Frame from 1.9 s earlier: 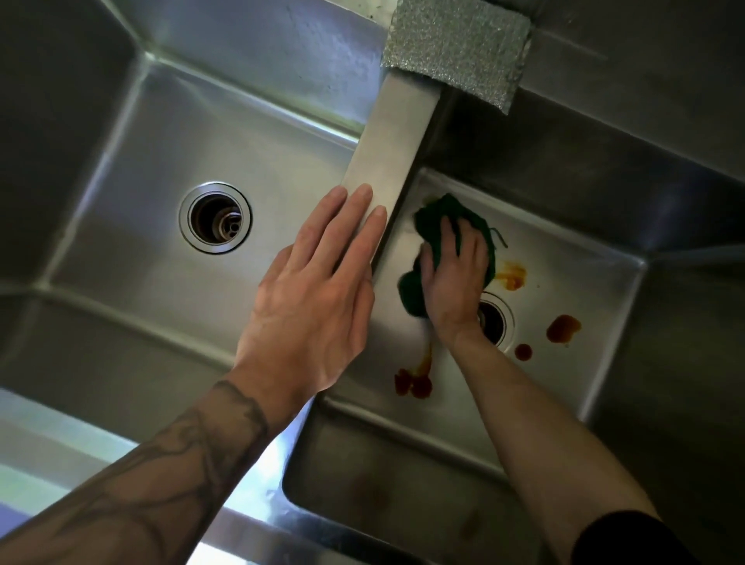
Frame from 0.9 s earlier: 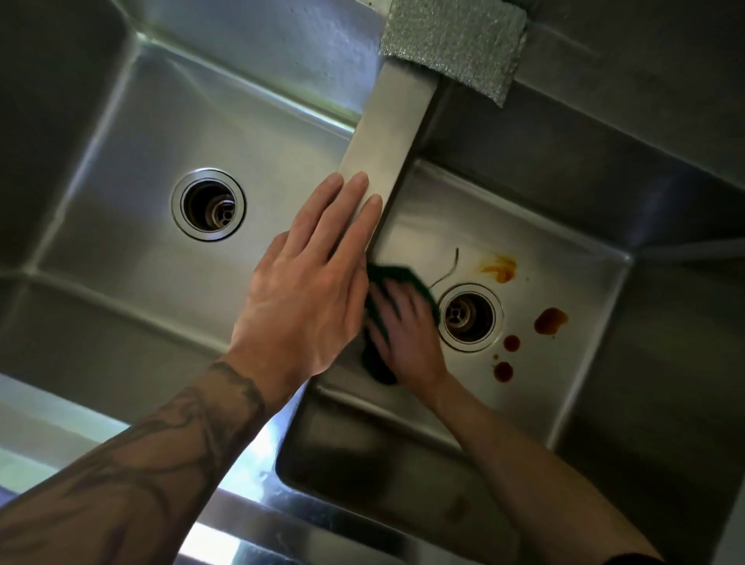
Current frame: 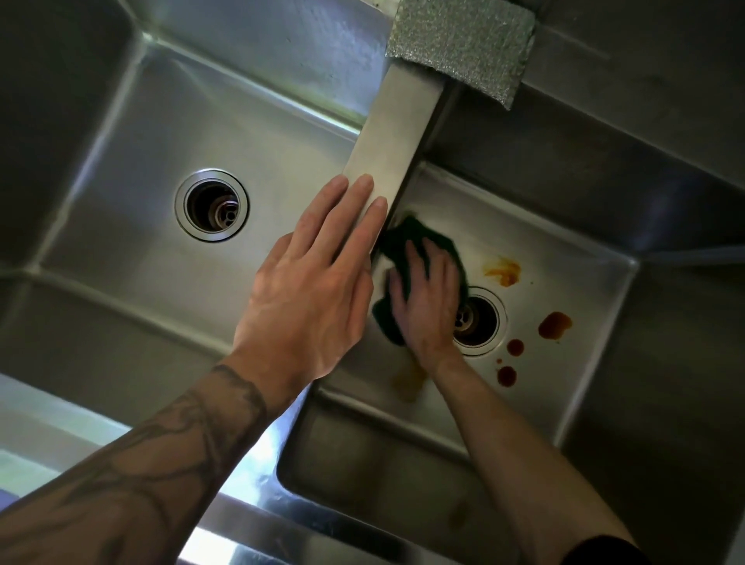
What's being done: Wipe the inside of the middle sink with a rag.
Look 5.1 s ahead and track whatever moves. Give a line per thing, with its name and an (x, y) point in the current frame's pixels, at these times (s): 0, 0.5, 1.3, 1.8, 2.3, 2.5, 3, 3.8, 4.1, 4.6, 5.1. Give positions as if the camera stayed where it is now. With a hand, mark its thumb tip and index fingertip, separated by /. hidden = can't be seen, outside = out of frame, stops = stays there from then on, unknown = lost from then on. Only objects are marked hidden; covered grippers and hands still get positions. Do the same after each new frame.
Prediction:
dark green rag: (419, 274) (402, 304) (422, 265) (398, 313) (397, 349) (409, 348) (376, 357) (397, 379) (405, 386) (425, 389) (390, 382)
left hand: (360, 258)/(371, 200) (360, 258)/(371, 200) (359, 257)/(372, 201) (358, 255)/(370, 199) (358, 256)/(370, 198) (358, 256)/(370, 198) (353, 265)/(359, 208) (323, 364)/(315, 301) stops
right hand: (397, 267)/(416, 244) (378, 302)/(388, 275) (410, 256)/(426, 236) (374, 310)/(381, 280) (372, 353)/(368, 322) (393, 350)/(391, 320) (362, 369)/(355, 341) (388, 395)/(373, 366) (393, 402)/(384, 368) (415, 400)/(404, 367) (379, 398)/(372, 364)

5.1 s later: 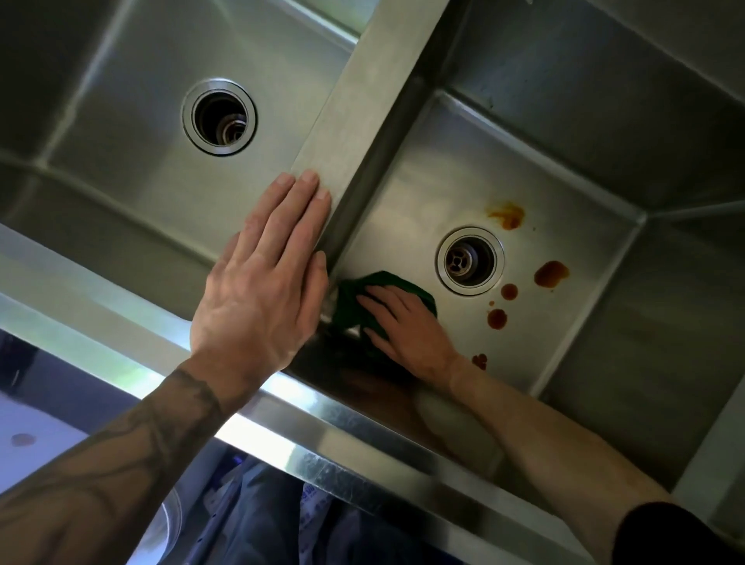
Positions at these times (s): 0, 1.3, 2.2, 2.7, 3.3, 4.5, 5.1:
dark green rag: (382, 312) (429, 329) (432, 340) (478, 319) (457, 344) (474, 340) (519, 343)
right hand: (370, 327)/(367, 293) (415, 336)/(419, 302) (421, 352)/(415, 320) (464, 323)/(474, 290) (442, 359)/(444, 323) (452, 343)/(470, 307) (508, 336)/(545, 316)

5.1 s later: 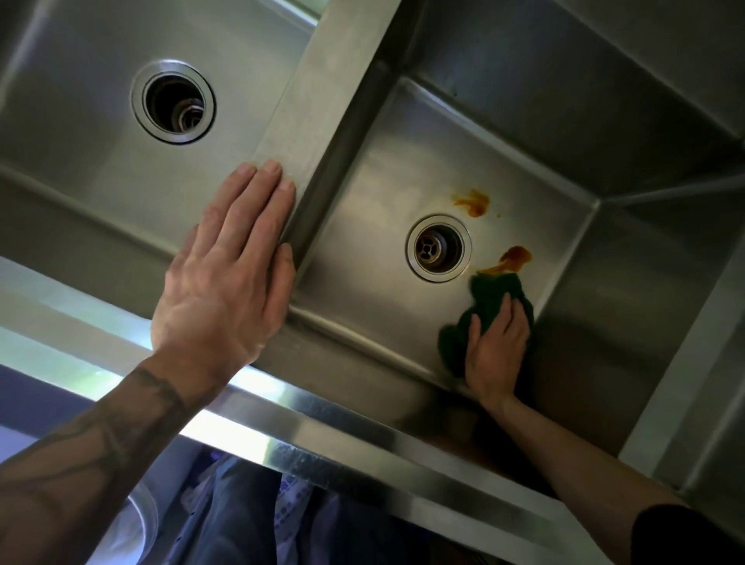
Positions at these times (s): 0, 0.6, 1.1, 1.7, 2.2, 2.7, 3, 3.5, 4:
dark green rag: (487, 326) (473, 319) (500, 286) (501, 279) (482, 283) (487, 293) (514, 261) (485, 283) (514, 273)
right hand: (476, 319)/(510, 299) (462, 310)/(492, 287) (494, 272)/(521, 256) (494, 262)/(521, 248) (472, 271)/(497, 251) (476, 285)/(497, 261) (510, 243)/(534, 233) (478, 271)/(500, 251) (514, 265)/(537, 248)

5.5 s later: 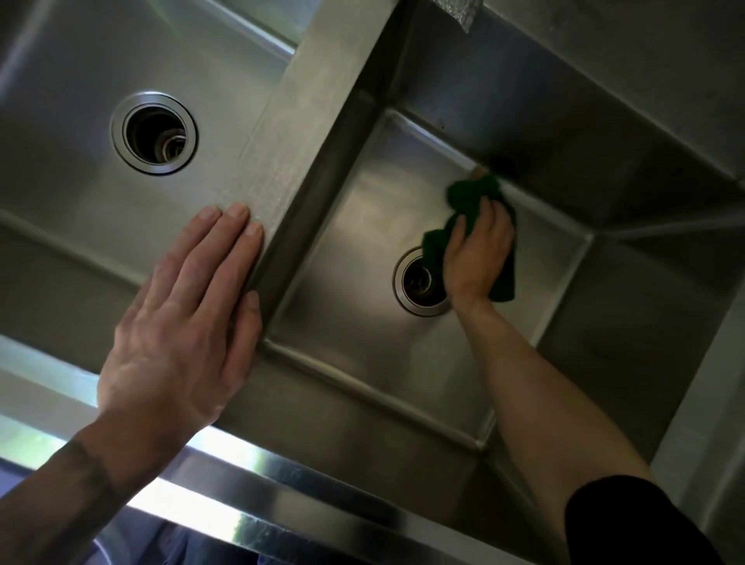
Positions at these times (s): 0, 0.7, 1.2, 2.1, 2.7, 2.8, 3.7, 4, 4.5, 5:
dark green rag: (473, 237) (447, 244) (434, 244) (424, 306) (489, 260) (453, 241) (508, 234) (427, 204) (415, 192) (390, 95)
right hand: (465, 218)/(484, 202) (447, 237)/(457, 211) (418, 243)/(423, 214) (413, 313)/(423, 283) (487, 241)/(508, 227) (438, 224)/(455, 206) (515, 222)/(534, 219) (412, 190)/(431, 164) (413, 169)/(434, 155) (389, 81)/(397, 83)

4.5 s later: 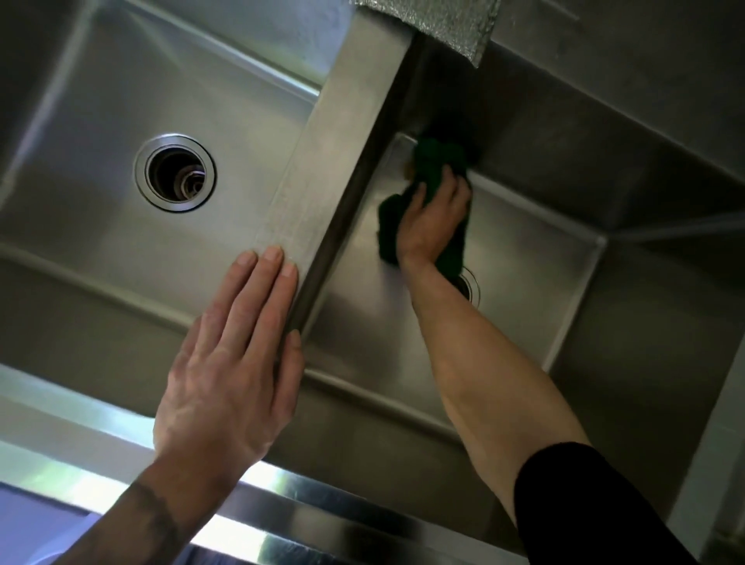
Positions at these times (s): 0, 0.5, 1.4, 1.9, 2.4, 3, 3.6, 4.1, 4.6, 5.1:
dark green rag: (427, 210) (403, 126) (388, 159) (391, 140) (386, 159) (367, 198) (361, 214) (349, 239) (344, 250) (346, 245)
left hand: (287, 328)/(278, 264) (287, 328)/(281, 265) (280, 324)/(281, 264) (273, 323)/(281, 262) stops
right hand: (425, 188)/(444, 173) (401, 114)/(408, 113) (392, 121)/(393, 121) (397, 109)/(393, 108) (381, 141)/(390, 128) (369, 176)/(368, 174) (361, 200)/(364, 187) (352, 218)/(349, 210) (349, 234)/(344, 230) (352, 234)/(356, 216)

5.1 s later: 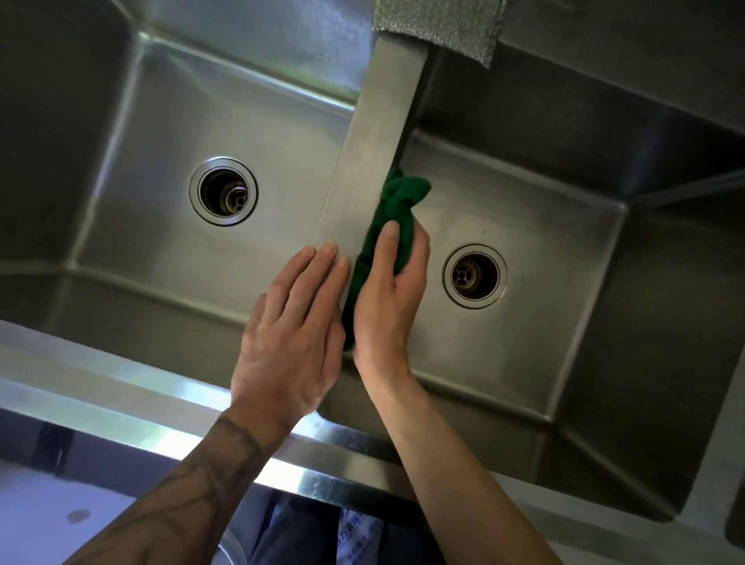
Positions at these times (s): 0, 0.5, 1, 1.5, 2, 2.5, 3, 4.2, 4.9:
dark green rag: (385, 239) (385, 236) (374, 265) (368, 287) (351, 338) (357, 371) (367, 376) (402, 391) (451, 421)
left hand: (332, 307)/(333, 256) (331, 308)/(334, 258) (332, 307)/(333, 257) (330, 303)/(331, 256) (329, 305)/(333, 256) (297, 364)/(271, 321) (294, 368)/(271, 329) (302, 375)/(276, 339) (385, 429)/(337, 404)
right hand: (391, 228)/(391, 212) (381, 220)/(384, 210) (376, 246)/(373, 239) (358, 276)/(354, 271) (328, 325)/(331, 311) (341, 361)/(344, 348) (349, 360)/(346, 349) (390, 377)/(383, 375) (439, 407)/(428, 406)

